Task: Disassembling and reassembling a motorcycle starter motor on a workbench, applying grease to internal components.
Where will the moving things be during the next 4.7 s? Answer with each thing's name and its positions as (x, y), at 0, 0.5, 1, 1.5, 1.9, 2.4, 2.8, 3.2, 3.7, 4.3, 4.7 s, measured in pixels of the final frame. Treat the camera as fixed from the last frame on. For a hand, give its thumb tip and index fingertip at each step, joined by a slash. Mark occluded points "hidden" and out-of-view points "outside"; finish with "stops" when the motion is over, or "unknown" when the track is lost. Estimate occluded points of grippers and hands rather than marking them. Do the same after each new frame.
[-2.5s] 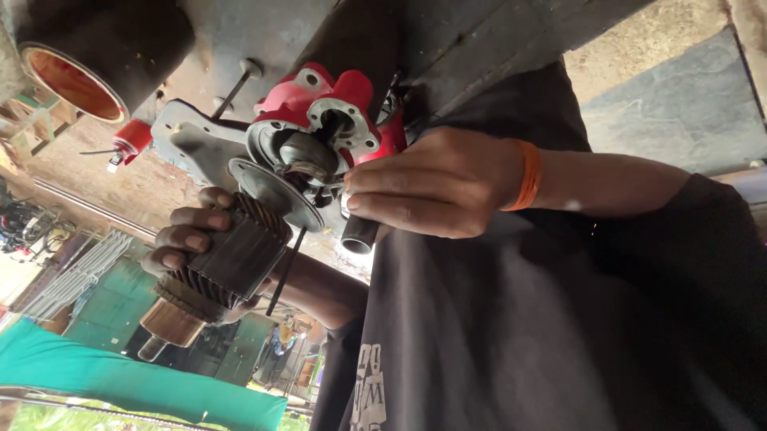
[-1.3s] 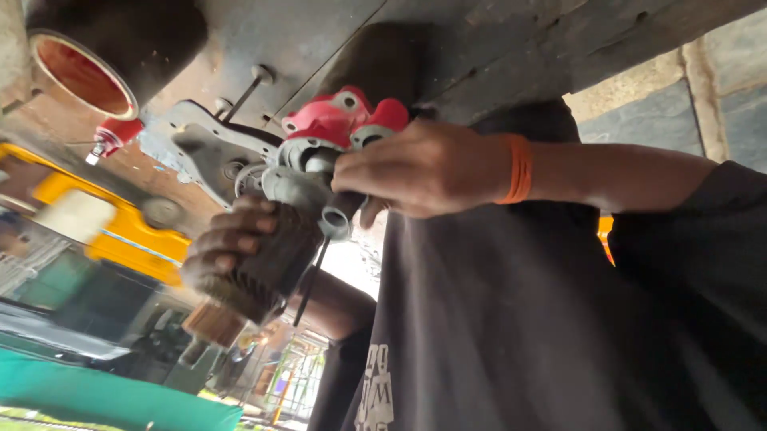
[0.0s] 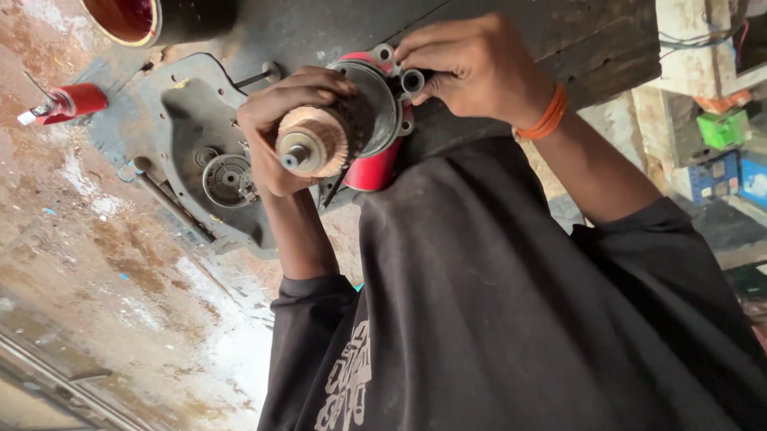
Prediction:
armature with copper commutator and round plate: (321, 132) (326, 124) (327, 124) (331, 126) (331, 119) (322, 118) (327, 121) (331, 131) (338, 115) (347, 114) (345, 123)
hollow steel solenoid plunger: (411, 81) (412, 75) (409, 75) (409, 72) (407, 70) (406, 67) (413, 71) stops
left hand: (329, 158)/(320, 90) (300, 167)/(335, 90) (295, 156)/(338, 91) (298, 164)/(340, 93) (296, 139)/(337, 86) (285, 149)/(321, 85) (282, 142)/(328, 81) (296, 159)/(347, 101) (302, 134)/(352, 80) (314, 136)/(347, 73) (321, 148)/(349, 84)
right hand: (414, 91)/(408, 66) (405, 92)/(406, 63) (402, 81)/(399, 52) (402, 79)/(400, 51) (411, 73)/(398, 51) (417, 66)/(401, 46) (409, 74)/(403, 51) (415, 73)/(406, 49) (421, 64)/(408, 43) (432, 61)/(411, 41) (427, 65)/(410, 48)

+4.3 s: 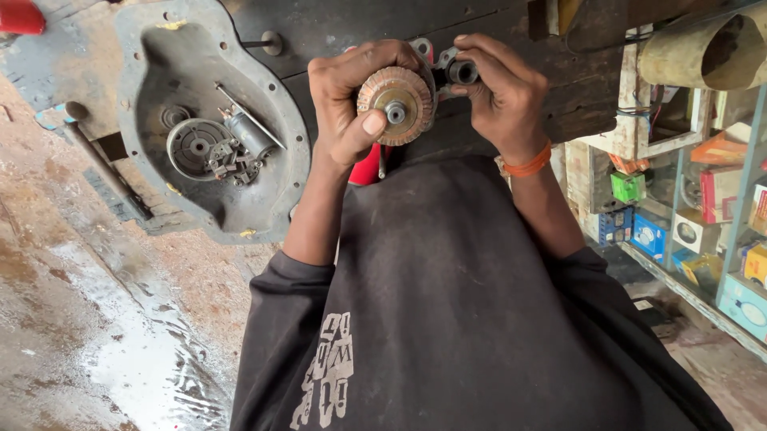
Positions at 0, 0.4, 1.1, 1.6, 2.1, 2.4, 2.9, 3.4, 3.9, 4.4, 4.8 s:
armature with copper commutator and round plate: (395, 103) (392, 111) (403, 108) (395, 92) (389, 111) (400, 124) outside (341, 189) (305, 263) (166, 191) (273, 103)
red starter drive housing: (423, 60) (423, 60) (423, 60) (423, 60) (359, 103) (354, 128) (463, 22) (342, 161) (298, 184) (268, 148) (353, 152)
left hand: (381, 117)/(407, 62) (385, 132)/(408, 73) (390, 123)/(417, 66) (330, 139)/(357, 44) (423, 154)/(322, 97) (388, 159)/(345, 141) (365, 196)/(306, 161) (380, 181)/(298, 133) (349, 239)/(208, 166) (273, 223)/(213, 130) (334, 262)/(86, 155)
right hand: (469, 72)/(461, 48) (464, 75)/(459, 54) (477, 78)/(460, 51) (414, 128)/(439, 19) (396, 173)/(377, 65) (399, 176)/(397, 73) (614, 35)/outside (352, 249)/(345, 154) (337, 367)/(270, 249) (279, 383)/(167, 232) (344, 263)/(278, 123)

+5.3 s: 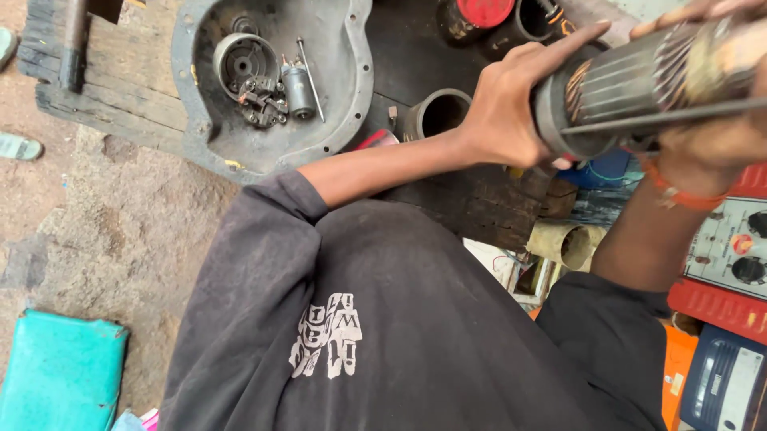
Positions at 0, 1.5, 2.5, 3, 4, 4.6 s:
armature with copper commutator and round plate: (653, 78) (523, 124) (511, 118) (505, 113) (526, 112) (533, 109)
red starter drive housing: (551, 120) (503, 106) (521, 123) (517, 116) (515, 135) (528, 118)
hollow steel solenoid plunger: hidden (571, 132) (551, 132) (543, 129) (546, 135) (541, 131)
left hand: (572, 156)/(595, 22) (523, 166)/(532, 90) (513, 151)/(506, 101) (505, 131)/(492, 86) (594, 71)/(533, 138) (531, 118)/(506, 98)
right hand: (691, 102)/(697, 36) (569, 156)/(580, 125) (528, 143)/(543, 119) (521, 141)/(539, 117) (519, 146)/(544, 121) (519, 142)/(545, 115)

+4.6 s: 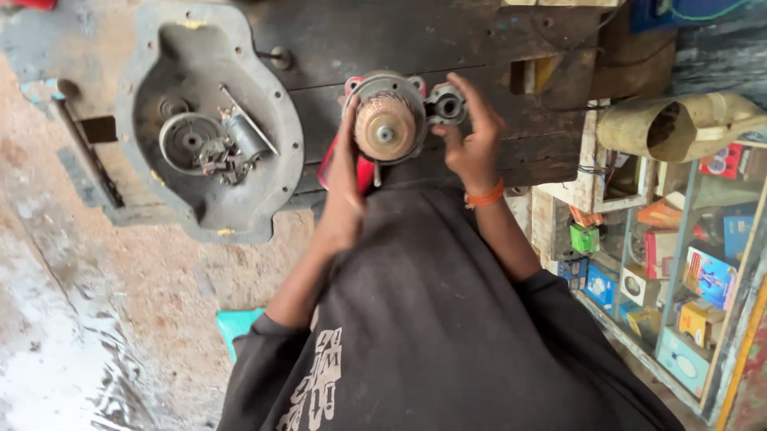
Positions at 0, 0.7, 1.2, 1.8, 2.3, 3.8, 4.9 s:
armature with copper commutator and round plate: (386, 123) (384, 132) (385, 125) (377, 131) (374, 137) (386, 139) (391, 134)
red starter drive housing: (419, 102) (424, 106) (420, 102) (417, 110) (370, 91) (392, 101) (395, 96)
left hand: (352, 173)/(365, 110) (314, 119)/(388, 57) (295, 130)/(341, 93) (311, 132)/(343, 93) (309, 137)/(336, 96) (323, 129)/(342, 103) (331, 120)/(342, 96)
right hand: (439, 120)/(452, 76) (439, 131)/(444, 83) (449, 104)/(432, 100) (409, 70)/(438, 101) (402, 74)/(426, 93) (460, 22)/outside (491, 61)/(463, 40)

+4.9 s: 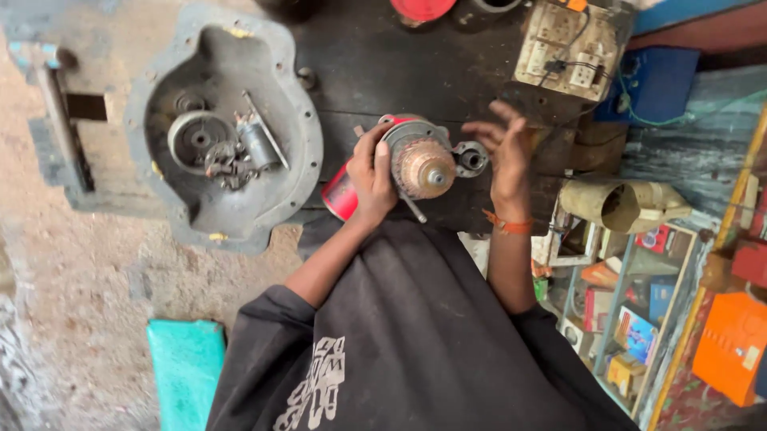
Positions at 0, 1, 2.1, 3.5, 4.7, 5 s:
armature with copper commutator and round plate: (423, 166) (394, 154) stops
red starter drive housing: (419, 132) (353, 134) stops
hollow steel solenoid plunger: (472, 158) (440, 152) stops
dark cylindrical solenoid: (258, 142) (258, 142) (221, 149) (313, 213) (323, 207) (313, 223)
round metal end cap: (199, 140) (199, 140) (199, 140) (199, 140) (163, 169) (174, 166)
brush holder plate: (229, 165) (229, 165) (229, 165) (200, 161) (226, 151) (226, 151)
left hand: (378, 144)/(386, 124) (233, 173)/(231, 163) (234, 153)/(231, 171) (210, 177)/(169, 166) (128, 173)/(119, 160) (156, 164)/(142, 151)
right hand: (527, 125)/(500, 101) (456, 177)/(448, 162) (333, 239)/(345, 218) (312, 188)/(292, 188) (320, 183)/(303, 184) (313, 197)/(292, 192)

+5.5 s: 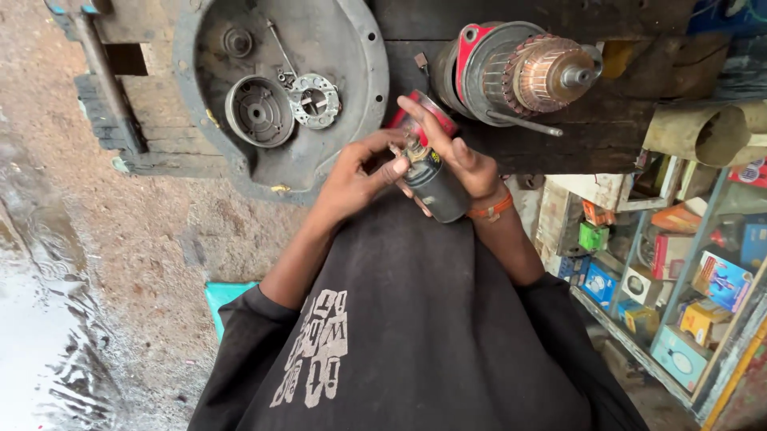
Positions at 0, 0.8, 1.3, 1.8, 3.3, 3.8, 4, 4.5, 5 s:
dark cylindrical solenoid: (434, 186) (475, 186) (478, 187) (476, 186) (488, 183) (540, 194) (535, 181) (506, 182) (541, 165)
left hand: (405, 162)/(406, 140) (461, 186)/(450, 145) (459, 175)/(451, 148) (458, 175)/(449, 143) (471, 183)/(466, 162) (502, 212)/(507, 181) (511, 233)/(525, 161) (491, 214)/(515, 178) (493, 219)/(540, 194)
right hand: (464, 145)/(398, 101) (498, 184)/(423, 103) (508, 180)/(427, 100) (507, 176)/(427, 102) (508, 149)/(468, 145) (549, 186)/(575, 158) (530, 179)/(570, 156) (526, 198)/(591, 146) (582, 157)/(535, 140)

